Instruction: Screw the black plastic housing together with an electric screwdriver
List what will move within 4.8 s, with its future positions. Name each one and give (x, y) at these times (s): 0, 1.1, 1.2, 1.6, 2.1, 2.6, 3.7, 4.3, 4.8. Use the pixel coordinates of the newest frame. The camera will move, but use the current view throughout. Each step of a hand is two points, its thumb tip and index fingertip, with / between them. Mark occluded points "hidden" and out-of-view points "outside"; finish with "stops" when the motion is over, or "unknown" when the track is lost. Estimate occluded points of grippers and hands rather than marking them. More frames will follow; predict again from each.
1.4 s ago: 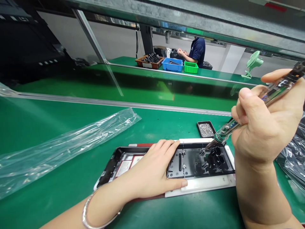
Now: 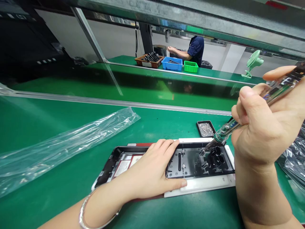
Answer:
right hand: (243, 93)/(263, 80) (242, 95)/(265, 80) (242, 95)/(263, 82) (243, 93)/(261, 85) (243, 95)/(261, 84) (242, 94)/(262, 80) (245, 92)/(258, 87) stops

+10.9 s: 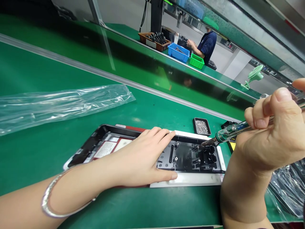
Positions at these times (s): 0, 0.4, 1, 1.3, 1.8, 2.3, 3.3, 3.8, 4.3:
right hand: (287, 94)/(300, 88) (280, 94)/(296, 88) (283, 95)/(300, 87) (280, 96)/(297, 87) stops

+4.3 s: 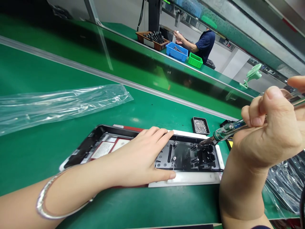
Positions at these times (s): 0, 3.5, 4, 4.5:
left hand: (174, 171)/(173, 134) (176, 173)/(174, 135) (168, 179)/(170, 138) (169, 178)/(170, 137)

